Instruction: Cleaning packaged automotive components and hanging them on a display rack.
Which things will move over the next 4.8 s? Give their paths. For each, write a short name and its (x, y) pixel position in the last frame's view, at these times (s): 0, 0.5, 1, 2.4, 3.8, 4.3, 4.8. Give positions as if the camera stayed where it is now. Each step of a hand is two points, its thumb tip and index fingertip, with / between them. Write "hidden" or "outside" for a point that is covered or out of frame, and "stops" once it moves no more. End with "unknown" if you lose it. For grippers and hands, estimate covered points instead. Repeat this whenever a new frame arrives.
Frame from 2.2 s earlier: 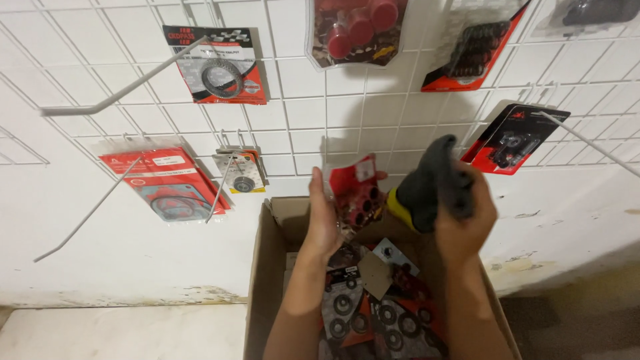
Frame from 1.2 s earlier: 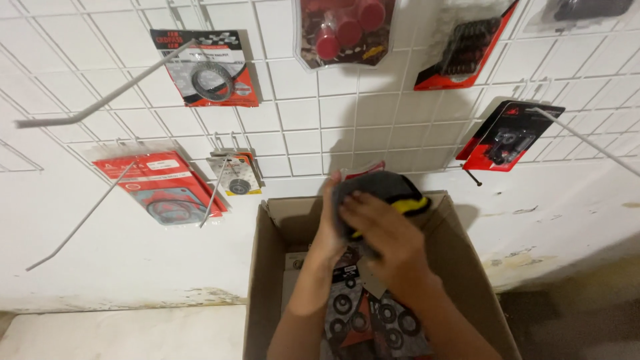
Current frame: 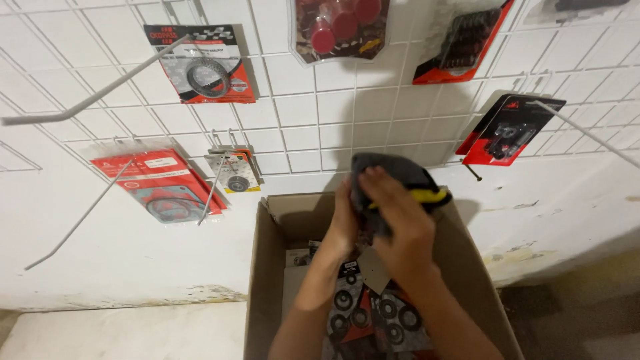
red blister pack of roller weights: (364, 225) (369, 206) (350, 192) (323, 182) (343, 191) (326, 177) (320, 182)
gray and yellow cleaning cloth: (394, 188) (396, 182) (387, 191) (371, 215) (382, 196) (362, 200) (365, 216)
left hand: (342, 180)/(375, 172) (334, 174)/(387, 174) (312, 170)/(356, 164) (273, 184)/(324, 151) (317, 158)/(324, 165) (284, 161)/(341, 154) (278, 176)/(320, 146)
right hand: (385, 211)/(356, 176) (406, 199)/(385, 165) (398, 201)/(374, 170) (372, 251)/(352, 207) (360, 226)/(349, 204) (332, 246)/(312, 217) (369, 254)/(344, 209)

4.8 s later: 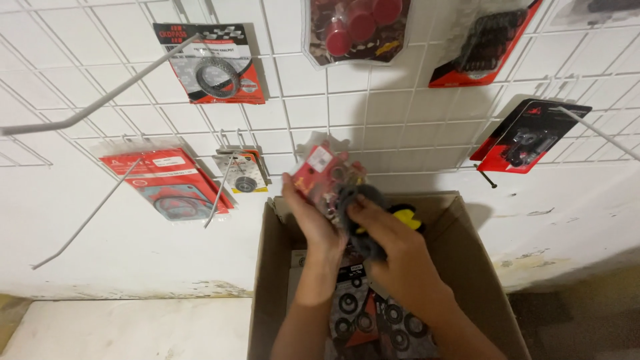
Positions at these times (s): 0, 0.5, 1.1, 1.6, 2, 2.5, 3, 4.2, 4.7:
red blister pack of roller weights: (328, 183) (327, 181) (347, 180) (369, 205) (373, 207) (373, 232) (363, 213) (349, 203) (353, 206)
gray and yellow cleaning cloth: (374, 218) (364, 236) (384, 198) (404, 190) (407, 190) (409, 199) (404, 193) (394, 192) (398, 196)
left hand: (286, 176)/(328, 146) (273, 168)/(316, 152) (319, 152)/(364, 160) (342, 158)/(339, 165) (347, 178)/(353, 172) (360, 165)/(371, 165) (356, 152)/(361, 154) (327, 162)/(335, 166) (327, 162)/(335, 168)
right hand: (377, 257)/(353, 211) (370, 250)/(349, 203) (363, 225)/(355, 197) (411, 195)/(394, 168) (418, 200)/(400, 167) (393, 213)/(368, 184) (400, 214)/(372, 179) (394, 219)/(369, 190) (400, 225)/(373, 197)

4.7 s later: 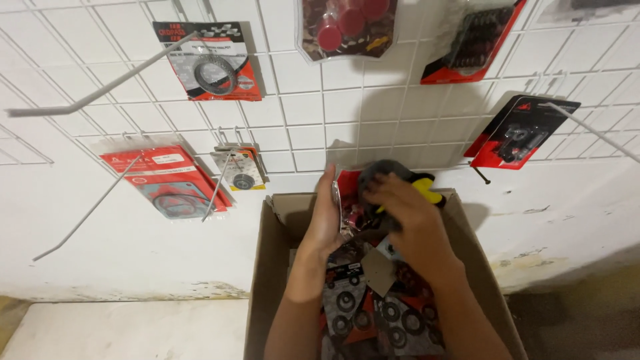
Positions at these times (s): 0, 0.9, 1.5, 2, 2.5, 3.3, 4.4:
red blister pack of roller weights: (350, 202) (336, 189) (325, 185) (320, 182) (338, 188) (362, 202) hidden
gray and yellow cleaning cloth: (393, 191) (383, 198) (381, 206) (376, 207) (379, 201) (400, 189) (397, 195)
left hand: (324, 159)/(333, 166) (297, 165)/(337, 167) (278, 166)/(324, 155) (271, 173)/(314, 153) (316, 155)/(336, 171) (381, 211)/(373, 219) (370, 208)/(374, 217)
right hand: (395, 220)/(368, 192) (386, 205)/(369, 181) (374, 229)/(352, 208) (377, 233)/(350, 207) (392, 210)/(368, 182) (404, 210)/(375, 176) (388, 225)/(360, 186)

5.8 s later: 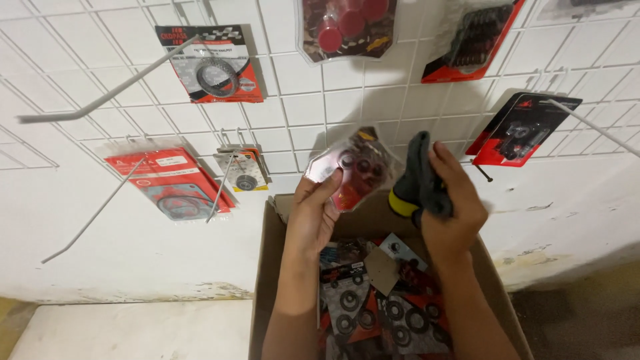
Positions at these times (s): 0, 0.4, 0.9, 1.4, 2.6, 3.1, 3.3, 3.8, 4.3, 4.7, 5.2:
red blister pack of roller weights: (352, 170) (348, 157) (341, 155) (378, 172) (358, 189) (369, 203) (349, 179) (373, 204) (357, 198) (356, 163) (334, 182)
gray and yellow cleaning cloth: (418, 181) (377, 196) (380, 199) (422, 193) (401, 179) (401, 188) (397, 187) (407, 183) (399, 191) (381, 193) (385, 185)
left hand: (333, 176)/(334, 165) (334, 172)/(332, 168) (321, 166)/(322, 164) (364, 171)/(327, 149) (342, 171)/(364, 173) (365, 188)/(381, 171) (340, 181)/(356, 169) (362, 195)/(384, 173) (355, 203)/(377, 171) (356, 188)/(349, 163) (325, 171)/(329, 167)
right hand: (432, 173)/(427, 155) (367, 208)/(358, 186) (365, 222)/(369, 186) (401, 190)/(427, 178) (381, 190)/(377, 162) (387, 213)/(392, 194) (362, 225)/(365, 190) (392, 186)/(403, 161) (368, 214)/(380, 184) (345, 231)/(340, 196) (376, 216)/(363, 178)

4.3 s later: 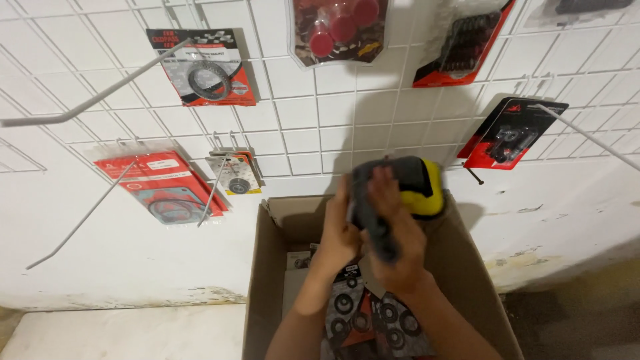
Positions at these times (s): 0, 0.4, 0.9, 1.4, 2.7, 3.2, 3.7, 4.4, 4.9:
red blister pack of roller weights: (353, 203) (351, 169) (330, 188) (343, 179) (364, 176) (359, 176) (338, 183) (360, 209) (374, 198)
gray and yellow cleaning cloth: (394, 197) (377, 199) (380, 191) (368, 210) (363, 227) (363, 232) (369, 221) (386, 204) (389, 240)
left hand: (351, 208)/(372, 176) (352, 193)/(345, 169) (320, 177)/(324, 173) (335, 199)/(337, 168) (358, 194)/(358, 155) (358, 194)/(354, 159) (333, 186)/(340, 165) (345, 194)/(370, 173) (375, 187)/(370, 171)
right hand: (363, 219)/(375, 190) (340, 237)/(335, 202) (372, 222)/(358, 184) (361, 236)/(350, 202) (359, 229)/(366, 194) (361, 238)/(362, 201) (357, 257)/(329, 221) (381, 198)/(377, 180) (399, 198)/(383, 193)

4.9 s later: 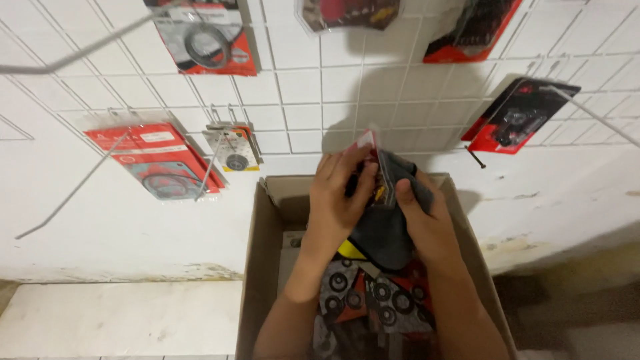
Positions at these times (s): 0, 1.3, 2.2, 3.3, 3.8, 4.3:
red blister pack of roller weights: (374, 175) (363, 177) (352, 155) (358, 170) (317, 157) (340, 159)
gray and yellow cleaning cloth: (388, 218) (396, 170) (376, 188) (399, 173) (356, 190) (386, 208)
left hand: (376, 163)/(371, 146) (337, 144)/(372, 139) (309, 148)/(340, 139) (316, 145)/(366, 124) (267, 154)/(305, 125) (315, 145)/(330, 119)
right hand: (400, 175)/(382, 170) (382, 181)/(384, 149) (341, 218)/(338, 190) (387, 180)/(391, 147) (352, 194)/(346, 166) (417, 187)/(424, 169)

